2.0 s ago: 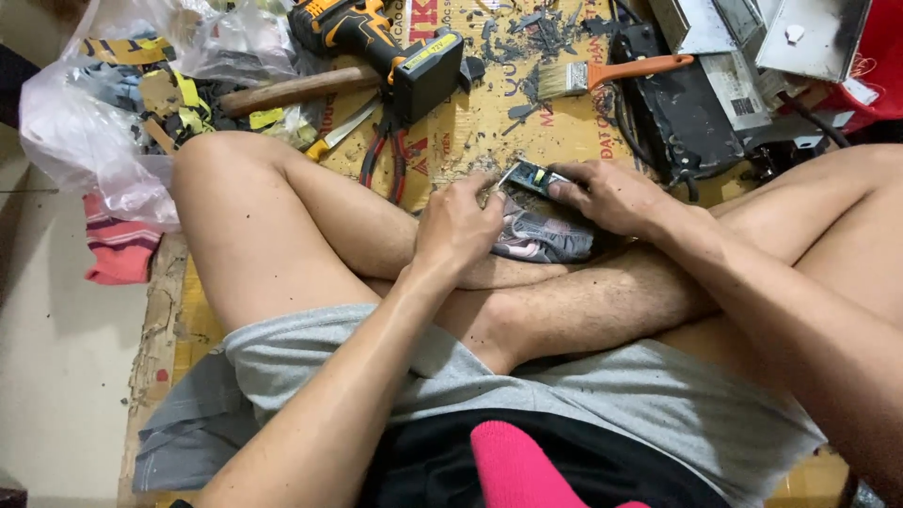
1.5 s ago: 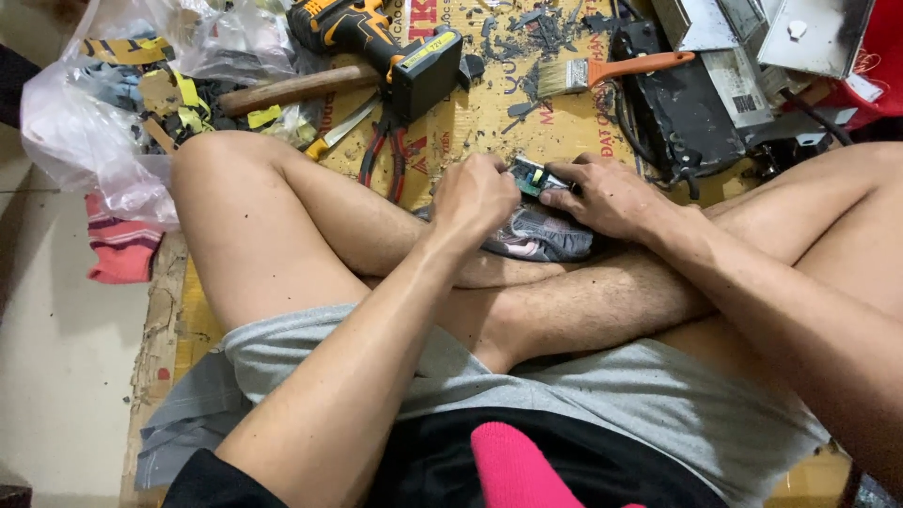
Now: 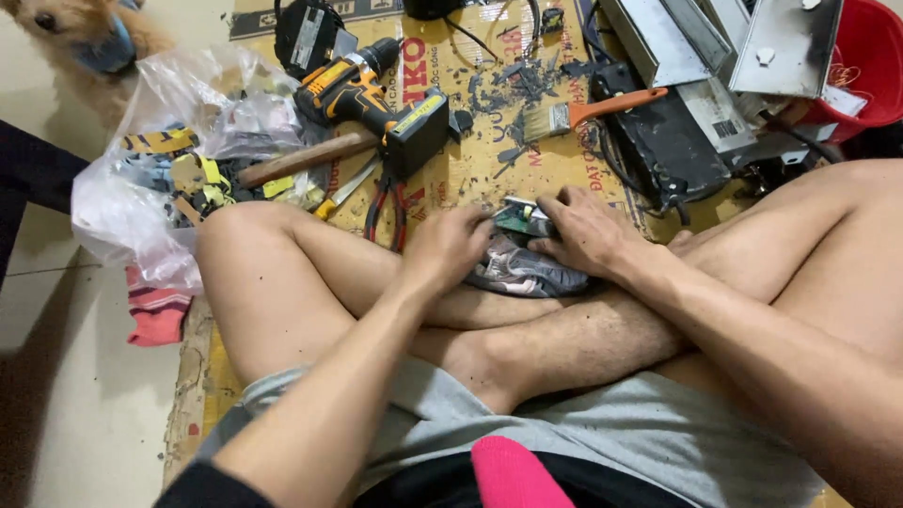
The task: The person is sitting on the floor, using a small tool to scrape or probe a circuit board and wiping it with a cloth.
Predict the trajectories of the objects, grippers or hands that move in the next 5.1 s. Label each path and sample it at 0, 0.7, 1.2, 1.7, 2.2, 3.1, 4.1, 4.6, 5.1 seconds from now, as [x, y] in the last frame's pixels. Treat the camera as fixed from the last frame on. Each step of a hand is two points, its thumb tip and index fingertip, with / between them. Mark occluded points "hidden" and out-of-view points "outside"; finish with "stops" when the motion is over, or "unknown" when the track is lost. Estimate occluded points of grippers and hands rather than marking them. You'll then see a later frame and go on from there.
green circuit board with metal heat sink: [531, 219] [515, 226] [510, 225] [511, 224] [511, 223] [513, 228] [513, 230] [522, 230] [518, 212]
small flathead screwdriver: [494, 220] [480, 247] [479, 244] [482, 246] [482, 247] [485, 247] [484, 247] [483, 248] [482, 232]
left hand: [492, 225]/[494, 220] [486, 263]/[479, 248] [487, 262]/[475, 249] [488, 260]/[476, 252] [488, 259]/[476, 252] [491, 258]/[476, 252] [491, 261]/[478, 249] [489, 261]/[479, 249] [487, 259]/[478, 235]
right hand: [531, 247]/[545, 220] [511, 227]/[530, 211] [517, 223]/[534, 212] [526, 215]/[533, 212] [529, 210]/[535, 215] [537, 225]/[543, 215] [523, 229]/[533, 213] [522, 255]/[540, 214] [525, 215]/[532, 211]

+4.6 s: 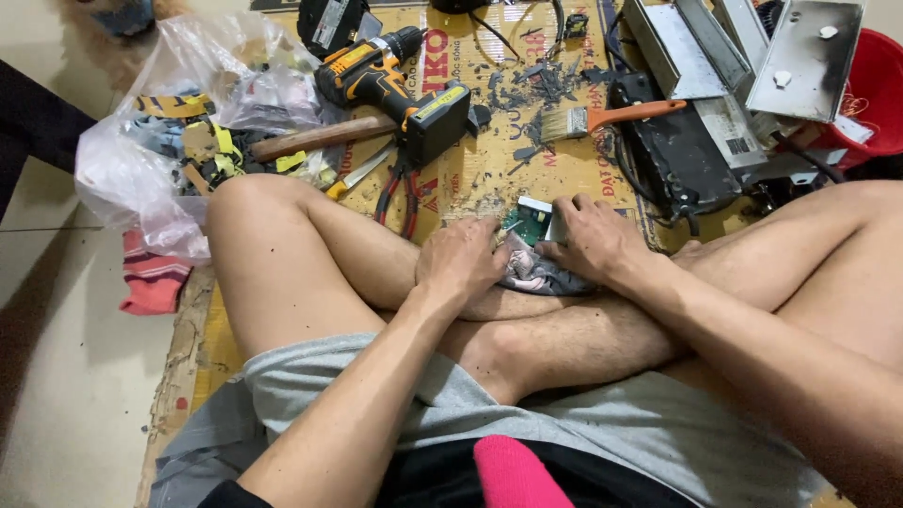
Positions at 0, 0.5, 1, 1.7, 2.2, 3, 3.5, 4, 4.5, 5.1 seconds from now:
green circuit board with metal heat sink: [539, 223] [536, 204] [540, 201] [540, 222] [544, 212] [545, 217] [546, 218] [545, 214] stops
small flathead screwdriver: [501, 236] [501, 220] [502, 221] [507, 232] [514, 240] [501, 232] [500, 231] [495, 247] [490, 261] hidden
left hand: [507, 248]/[496, 237] [505, 246]/[496, 223] [504, 249]/[494, 226] [514, 239]/[508, 236] [523, 257]/[522, 258] [515, 278]/[521, 266] [500, 275]/[518, 254] [540, 273]/[542, 258] [538, 269]/[543, 258] [531, 269]/[539, 245]
right hand: [538, 247]/[558, 209] [543, 207]/[549, 206] [545, 219]/[560, 200] [539, 249]/[555, 211] [554, 240]/[563, 193] [557, 245]/[560, 197] [558, 242]/[560, 198] stops

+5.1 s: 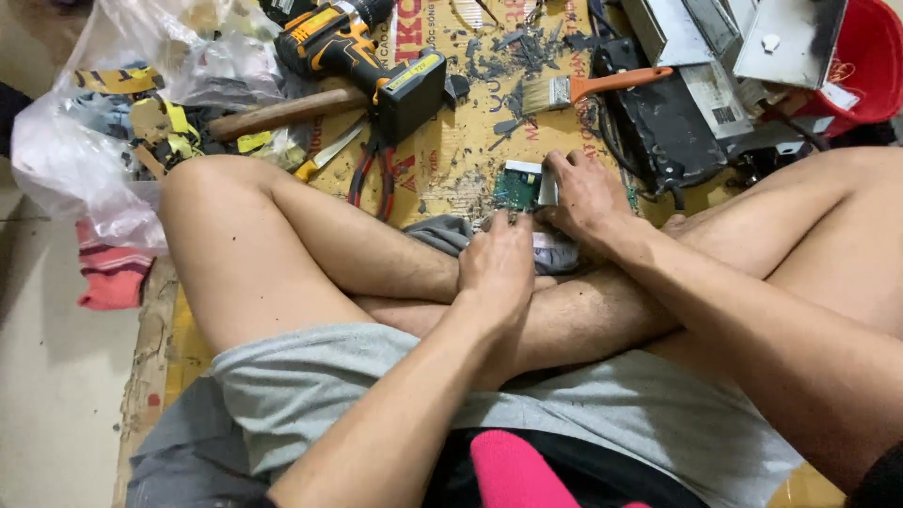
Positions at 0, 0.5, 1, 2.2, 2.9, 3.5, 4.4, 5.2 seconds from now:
left hand: [515, 250]/[522, 224] [521, 253]/[527, 223] [529, 253]/[530, 228] [513, 229]/[519, 201] [514, 237]/[518, 199] [511, 230]/[510, 203] [497, 220]/[498, 206] [515, 238]/[522, 217]

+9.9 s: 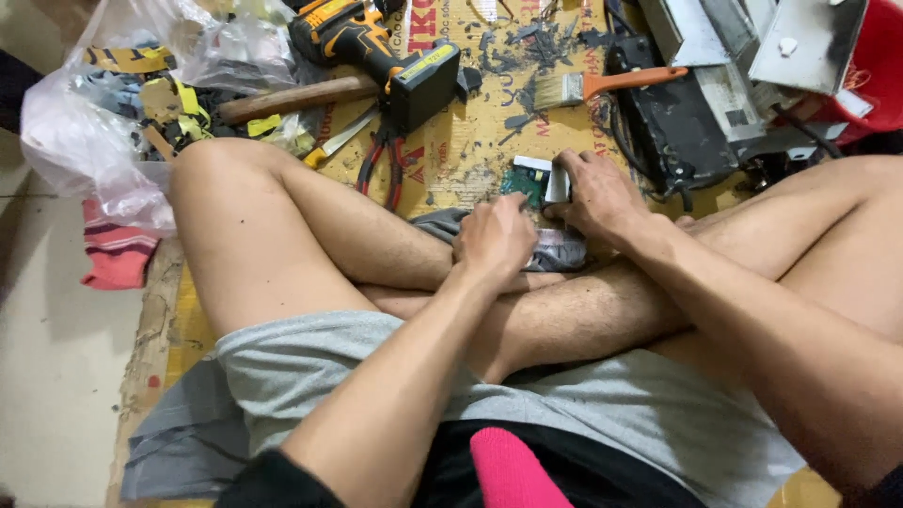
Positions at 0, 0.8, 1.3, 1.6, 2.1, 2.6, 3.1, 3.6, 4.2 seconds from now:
small flathead screwdriver: hidden hidden hidden hidden [517, 214] [519, 214] [520, 193] [513, 196] [507, 164]
left hand: [524, 224]/[530, 214] [519, 252]/[518, 247] [515, 242]/[520, 238] [514, 248]/[521, 238] [517, 244]/[527, 234] [516, 242]/[531, 225] [515, 230]/[521, 202] [512, 220]/[511, 205] [503, 188]/[501, 184]
right hand: [551, 216]/[558, 168] [549, 218]/[557, 169] [549, 217]/[556, 169] [547, 218]/[557, 171] [544, 215]/[556, 168] [546, 213]/[556, 167] [535, 212]/[540, 164] [538, 176]/[559, 184] [552, 202]/[555, 170]

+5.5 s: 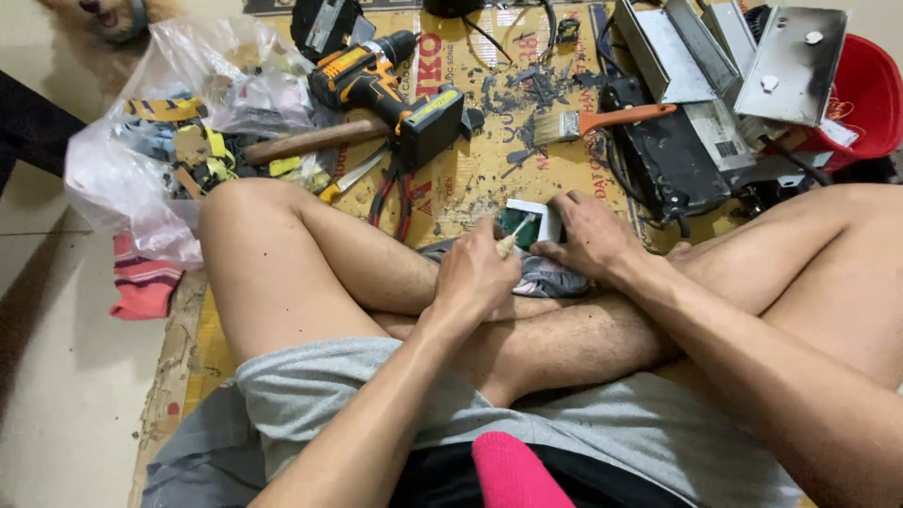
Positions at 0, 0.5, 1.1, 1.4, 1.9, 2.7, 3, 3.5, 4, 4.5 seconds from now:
small flathead screwdriver: [508, 241] [510, 247] [509, 246] [507, 246] [519, 253] [527, 244] [530, 241] [489, 249] hidden hidden
left hand: [521, 260]/[504, 249] [521, 258]/[504, 252] [517, 257]/[502, 250] [516, 258]/[501, 251] [528, 264]/[529, 262] [522, 265]/[523, 267] [529, 266]/[531, 264] [540, 273]/[532, 270] [525, 272]/[529, 267] [520, 265]/[522, 264]
right hand: [534, 251]/[552, 212] [540, 223]/[551, 200] [543, 142]/[554, 142] [545, 147]/[554, 147] [545, 251]/[549, 209] [547, 248]/[548, 211] [544, 243]/[548, 207] [547, 239]/[547, 204] [543, 241]/[547, 202] [540, 242]/[546, 200]

